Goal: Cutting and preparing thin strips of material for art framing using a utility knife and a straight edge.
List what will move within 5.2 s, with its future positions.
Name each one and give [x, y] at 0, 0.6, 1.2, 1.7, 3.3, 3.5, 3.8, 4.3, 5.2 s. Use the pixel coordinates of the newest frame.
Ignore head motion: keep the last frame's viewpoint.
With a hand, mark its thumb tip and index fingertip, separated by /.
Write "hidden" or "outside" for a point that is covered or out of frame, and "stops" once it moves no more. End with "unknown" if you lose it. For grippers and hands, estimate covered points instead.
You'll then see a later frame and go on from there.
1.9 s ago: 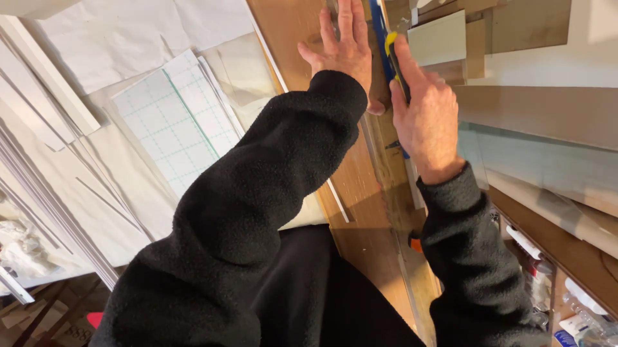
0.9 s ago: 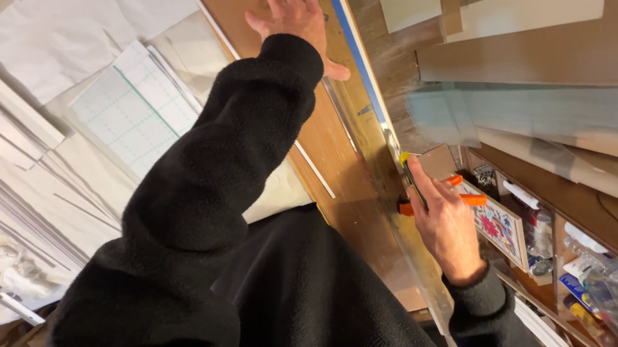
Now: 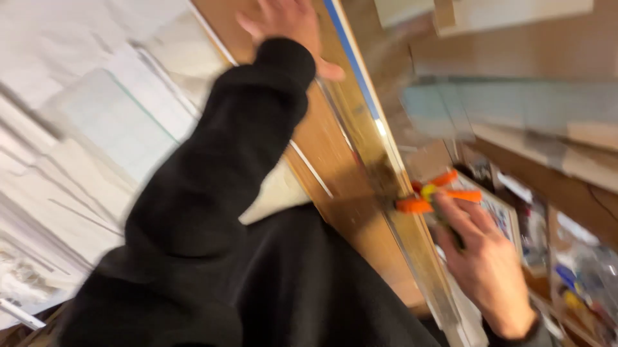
yellow and black utility knife: [439, 210] outside outside outside [412, 188] [420, 201] [426, 209] [419, 74] outside
right hand: [438, 227]/[441, 191] outside outside [329, 11]/outside [418, 208]/[417, 176] [428, 225]/[426, 192] [438, 236]/[432, 202] [388, 102]/[401, 87] outside

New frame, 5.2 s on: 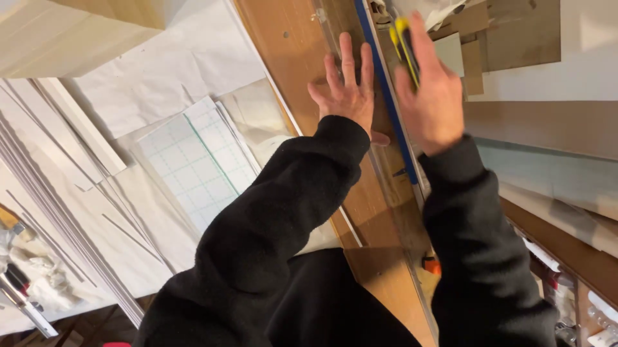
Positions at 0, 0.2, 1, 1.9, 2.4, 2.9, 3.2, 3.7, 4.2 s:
yellow and black utility knife: [405, 48] [375, 15] [373, 35] [414, 123] [436, 120] [432, 118] [471, 132] [384, 141] [300, 198]
thin white strip: [389, 92] [389, 92] [389, 92] [389, 92] [389, 92] [386, 75] [409, 75] [370, 82] [122, 184]
left hand: [386, 143]/[363, 42] [386, 144]/[360, 43] [382, 142]/[363, 43] [383, 141]/[363, 41] [385, 141]/[364, 40] [384, 142]/[362, 42] [385, 140]/[362, 44] [331, 218]/[329, 177] [187, 276]/[181, 266]
right hand: [405, 67]/[422, 16] [377, 37]/outside [376, 59]/[378, 10] [409, 142]/[429, 105] [411, 137]/[424, 126] [414, 136]/[427, 131] [445, 160]/[459, 153] [335, 165]/[352, 154] [279, 216]/[288, 206]

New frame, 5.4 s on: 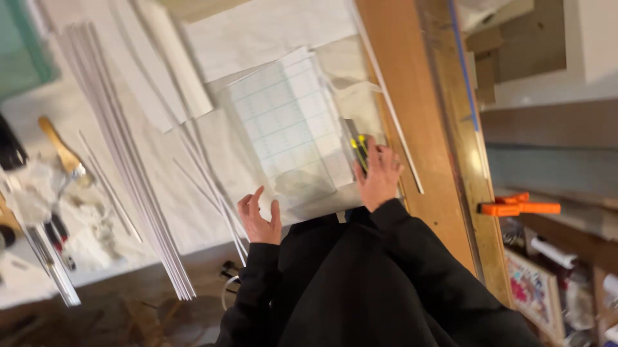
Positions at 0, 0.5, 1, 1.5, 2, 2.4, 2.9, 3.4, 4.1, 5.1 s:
yellow and black utility knife: [360, 150] [383, 175] stops
orange spring clamp: [515, 205] [515, 205] [497, 195] [507, 197] [436, 206] [426, 220] stops
long clear straight edge with blue tape: [465, 135] [465, 135] [501, 133] [495, 124] [507, 119] [504, 113] [459, 19] [430, 24] [466, 92] [507, 124]
left hand: [275, 202]/[259, 188] [402, 183]/[404, 138] [442, 153]/[472, 103] [447, 150]/[469, 101] [446, 124]/[484, 86] [456, 126]/[486, 73] [459, 115]/[470, 76] [451, 114]/[468, 81] [449, 105]/[463, 84] [443, 81]/[466, 74]
right hand: [356, 166]/[372, 140] [498, 202]/[530, 200] [554, 176]/[527, 184] [577, 182]/[555, 182] [398, 192]/[452, 154] [447, 148]/[495, 118] outside outside outside [480, 168]/[506, 151]

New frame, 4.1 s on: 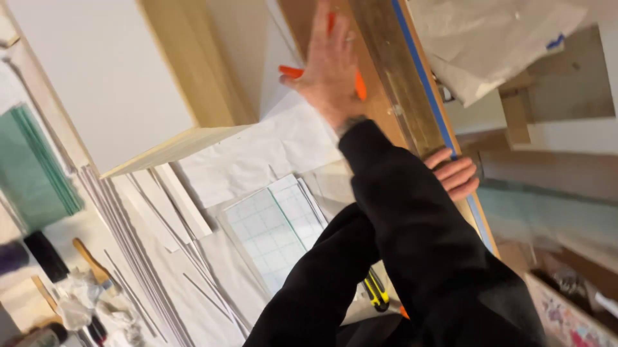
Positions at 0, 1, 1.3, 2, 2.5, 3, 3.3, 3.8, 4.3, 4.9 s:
orange spring clamp: [326, 69] [367, 82] stops
long clear straight edge with blue tape: [462, 207] [486, 244] [485, 242] [491, 250] [484, 250] [482, 249] [480, 248] [480, 246] [470, 245] [470, 245]
wider tapered white strip: [484, 250] [484, 250] [484, 250] [473, 182] [474, 176] [478, 174] [475, 173] [485, 185] [481, 189] [488, 195]
left hand: [454, 199]/[470, 178] [443, 180]/[469, 176] [443, 183]/[467, 178] [456, 192]/[477, 187] [451, 190]/[470, 187] [451, 189]/[465, 187] [444, 190]/[460, 180] [478, 165]/[490, 166] [476, 166]/[488, 165] [434, 195]/[444, 193]
right hand: [281, 77]/[325, 3] [483, 280]/[516, 266] [484, 279]/[515, 270] [513, 256]/[520, 241] [508, 254]/[517, 237] [507, 249]/[516, 234] [505, 248]/[514, 233] [513, 257]/[534, 242] [510, 271]/[523, 264] [509, 269]/[525, 262]

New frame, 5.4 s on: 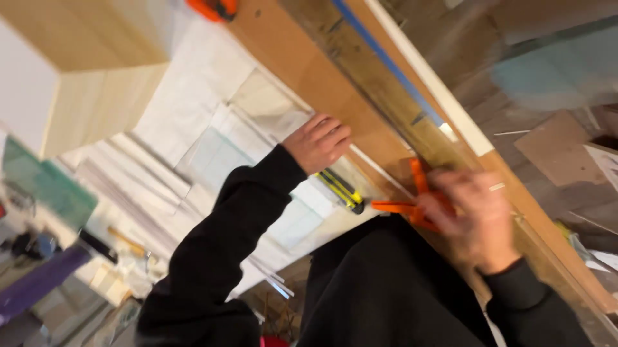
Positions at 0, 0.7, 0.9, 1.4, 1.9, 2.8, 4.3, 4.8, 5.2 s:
thin white strip: [323, 123] [363, 165] [348, 113] [433, 63] [469, 77] [480, 81] [431, 25] [443, 33] [465, 41]
left hand: [342, 147]/[341, 144] [371, 171]/[367, 167] [412, 160]/[411, 155] [429, 99]/[431, 97] [430, 90]/[446, 90] [427, 85]/[443, 81] outside outside outside
right hand: [425, 202]/[438, 178] [472, 253]/[491, 221] [488, 235]/[502, 218] [501, 178]/[512, 172] [503, 171]/[516, 163] [501, 169]/[511, 160] [499, 170]/[508, 166] [502, 168]/[511, 162] [499, 166]/[509, 157]

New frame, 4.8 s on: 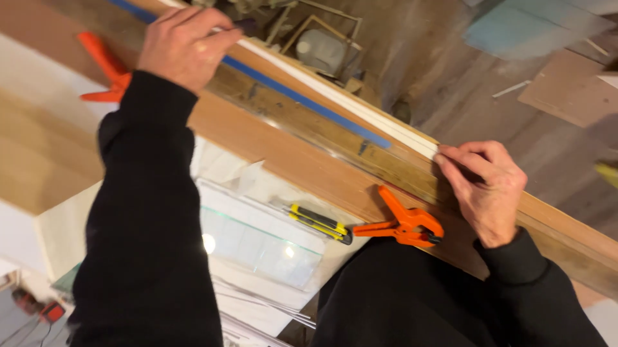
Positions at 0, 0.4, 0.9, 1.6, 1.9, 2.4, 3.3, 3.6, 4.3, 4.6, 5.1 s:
thin white strip: [290, 72] [299, 75] [302, 80] [295, 76] [291, 74] [293, 66] [305, 74] [297, 73] [288, 70] stops
left hand: [222, 42]/[233, 39] [221, 44]/[233, 41] [217, 50]/[230, 45] [222, 42]/[233, 37] [294, 127]/[303, 108] [296, 121]/[310, 100] [299, 114]/[312, 98] [297, 110]/[309, 98] [294, 104]/[314, 81] [287, 116]/[313, 79] [292, 117]/[313, 79]

